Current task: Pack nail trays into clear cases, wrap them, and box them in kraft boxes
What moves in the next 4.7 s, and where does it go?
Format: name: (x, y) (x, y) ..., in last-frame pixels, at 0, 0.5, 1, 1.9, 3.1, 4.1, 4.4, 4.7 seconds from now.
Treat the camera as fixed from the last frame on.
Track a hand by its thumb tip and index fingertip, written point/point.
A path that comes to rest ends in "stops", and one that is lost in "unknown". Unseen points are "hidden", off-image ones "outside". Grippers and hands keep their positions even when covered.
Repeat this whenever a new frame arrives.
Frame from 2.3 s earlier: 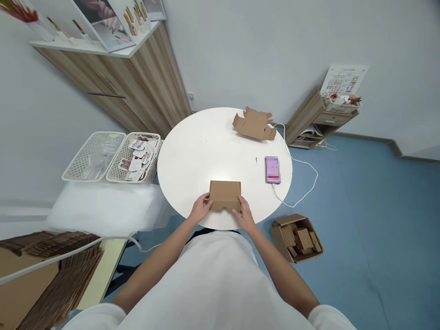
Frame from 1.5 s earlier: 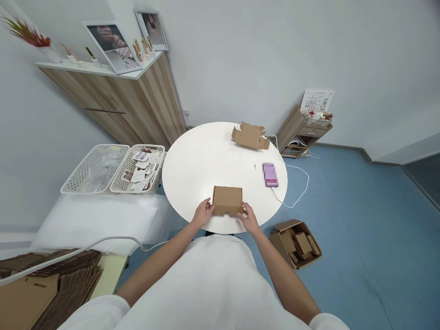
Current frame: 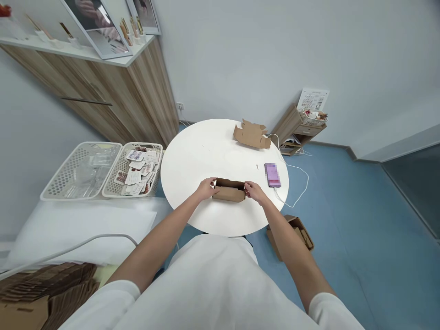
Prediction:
folded kraft box: (230, 190) (227, 191) (226, 192) (227, 195) (225, 197) (231, 212) (224, 210) (235, 209)
left hand: (218, 191)/(217, 182) (218, 190)/(216, 183) (219, 191)/(216, 190) (219, 192)/(218, 186) (213, 195)/(211, 189) (227, 208)/(223, 202) (228, 206)/(223, 199) (255, 208)/(250, 199)
right hand: (245, 185)/(242, 186) (245, 183)/(241, 182) (245, 184)/(241, 183) (246, 192)/(243, 186) (243, 198)/(242, 195) (250, 209)/(252, 206) (251, 209)/(251, 204) (278, 213)/(276, 208)

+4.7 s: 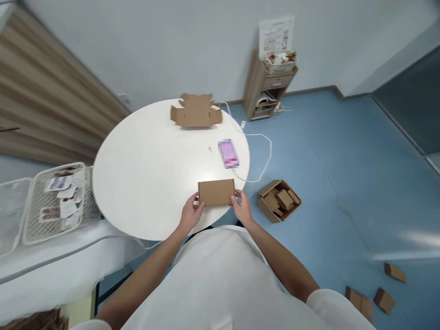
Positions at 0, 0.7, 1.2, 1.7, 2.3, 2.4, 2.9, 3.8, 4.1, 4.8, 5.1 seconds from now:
folded kraft box: (217, 192) (288, 207) (286, 199) (286, 199) hidden hidden hidden hidden hidden hidden hidden
white tray of red-brown press-on nails: hidden hidden hidden hidden hidden hidden hidden (77, 220) (74, 218) (56, 220) (88, 216)
left hand: (204, 202)/(200, 192) (310, 209)/(305, 200) (269, 210)/(264, 206) (179, 233)/(180, 226) (138, 249)/(141, 243) (131, 251)/(134, 245) (71, 251)/(74, 244) (74, 229)/(75, 219) (66, 222)/(66, 216) (41, 224)/(58, 224) (76, 219)/(87, 219)
right hand: (234, 198)/(234, 191) (325, 226)/(336, 225) (289, 226)/(291, 219) (208, 228)/(209, 220) (166, 228)/(169, 224) (160, 226)/(163, 222) (136, 224)/(136, 219) (81, 221)/(77, 212) (79, 215)/(78, 205) (66, 217)/(65, 219) (103, 219)/(104, 212)

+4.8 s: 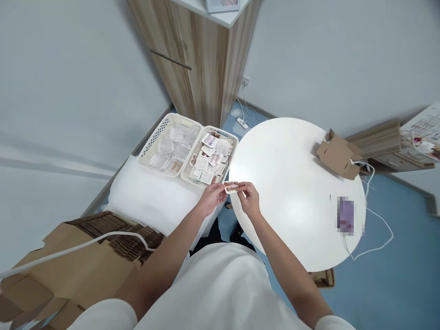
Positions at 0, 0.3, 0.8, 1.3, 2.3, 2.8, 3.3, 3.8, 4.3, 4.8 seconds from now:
white tray of red-brown press-on nails: (232, 187) (258, 204) (306, 243) (315, 251) (301, 254) (303, 248) (309, 243) (289, 217) (249, 199) (246, 192)
left hand: (226, 185)/(226, 189) (256, 204)/(252, 204) (305, 241)/(299, 239) (311, 264)/(307, 234) (295, 262)/(303, 240) (296, 257)/(303, 236) (303, 251)/(309, 229) (283, 225)/(282, 209) (245, 207)/(244, 194) (241, 200)/(240, 186)
right hand: (240, 191)/(237, 191) (270, 217)/(270, 210) (324, 247)/(317, 237) (331, 255)/(324, 244) (307, 267)/(312, 246) (309, 265)/(315, 246) (315, 259)/(320, 240) (299, 230)/(298, 212) (256, 208)/(255, 193) (248, 202)/(253, 189)

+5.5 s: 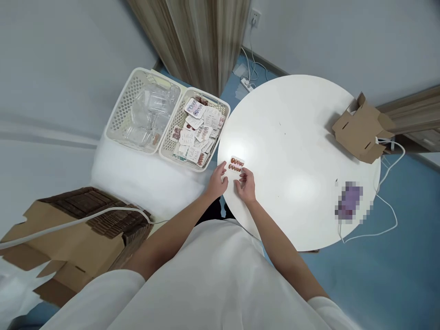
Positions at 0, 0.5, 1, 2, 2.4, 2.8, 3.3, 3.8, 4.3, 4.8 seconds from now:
clear hinged plastic case: hidden hidden hidden (159, 128) (157, 123) (147, 120) (242, 195) (310, 248) (306, 246) (308, 244)
left hand: (226, 178)/(227, 162) (218, 216)/(219, 207) (182, 198)/(181, 186) unknown
right hand: (237, 182)/(243, 169) (242, 200)/(244, 187) (210, 192)/(205, 187) (169, 126)/(167, 121) (165, 122)/(160, 114) (163, 126)/(161, 116) (258, 204)/(261, 201) (324, 263)/(320, 256) (319, 260)/(316, 256) (305, 271)/(316, 248)

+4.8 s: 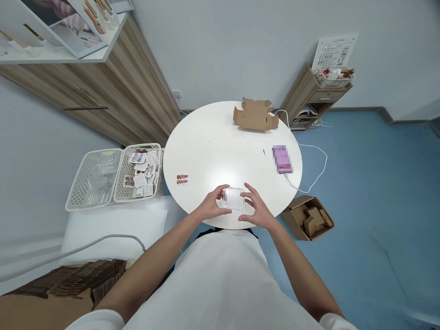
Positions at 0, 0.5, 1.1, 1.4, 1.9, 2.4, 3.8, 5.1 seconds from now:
clear hinged plastic case: (234, 198) (248, 190) (251, 189) (248, 187) (246, 191) (248, 184) (243, 187) (240, 181)
left hand: (231, 211)/(231, 187) (247, 205)/(241, 181) (249, 202)/(243, 180) (247, 200)/(240, 177) (237, 198)/(236, 192) (240, 201)/(239, 194) (237, 199)/(237, 194) (237, 200)/(233, 189)
right hand: (239, 219)/(240, 197) (253, 203)/(251, 189) (254, 203)/(253, 188) (252, 200)/(251, 185) (252, 194)/(249, 184) (259, 174)/(249, 180) (250, 201)/(249, 189) (249, 196)/(247, 186)

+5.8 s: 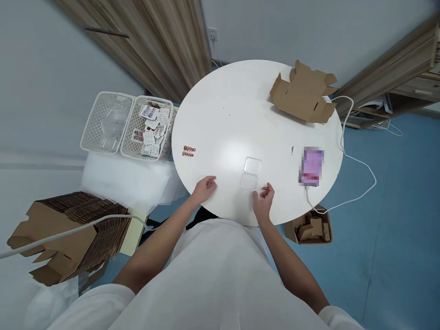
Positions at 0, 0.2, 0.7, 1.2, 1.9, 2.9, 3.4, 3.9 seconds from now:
white tray of red-brown press-on nails: (188, 151) (188, 151) (189, 152) (189, 153) (194, 163) (248, 184) stops
left hand: (216, 186)/(217, 180) (189, 171)/(190, 164) (183, 158)/(186, 144) (183, 158)/(187, 147) (188, 169)/(190, 154) (242, 190)/(244, 175) stops
right hand: (256, 192)/(268, 183) (234, 181)/(242, 170) (193, 161)/(199, 147) (194, 160)/(197, 149) (201, 170)/(202, 155) (253, 192)/(255, 178) stops

